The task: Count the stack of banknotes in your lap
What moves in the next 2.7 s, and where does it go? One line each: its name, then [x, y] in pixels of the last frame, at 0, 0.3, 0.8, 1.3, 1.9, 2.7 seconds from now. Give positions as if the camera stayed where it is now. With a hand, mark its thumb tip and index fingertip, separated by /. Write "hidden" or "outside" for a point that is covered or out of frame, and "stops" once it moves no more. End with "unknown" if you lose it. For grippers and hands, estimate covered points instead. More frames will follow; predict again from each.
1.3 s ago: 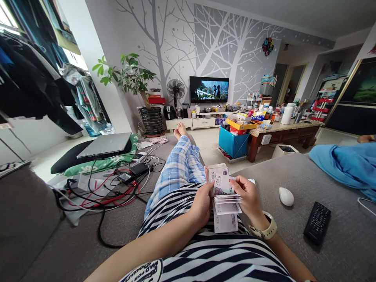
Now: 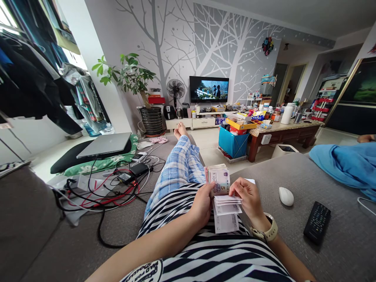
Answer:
stack of banknotes: [223, 198] [223, 198] [223, 198] [223, 197] [224, 198] [214, 196]
left hand: [216, 183]/[219, 182] [220, 185]/[221, 182] [217, 181]/[221, 180] [215, 181]/[220, 180] [216, 182]/[221, 182] [206, 180]/[212, 182]
right hand: [234, 183]/[233, 195] [229, 181]/[237, 191] [230, 179]/[235, 189] [232, 180]/[235, 190] [231, 179]/[232, 187] [221, 178]/[221, 186]

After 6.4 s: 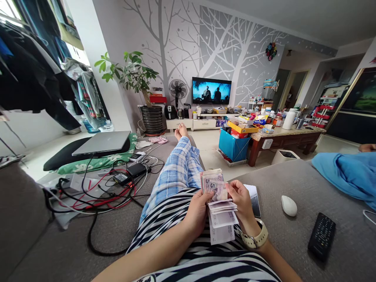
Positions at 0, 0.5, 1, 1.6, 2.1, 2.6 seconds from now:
left hand: [216, 193]/[217, 189] [209, 188]/[216, 188] [211, 189]/[216, 191] [211, 188]/[218, 192] [210, 189]/[215, 189] [215, 191]/[216, 189]

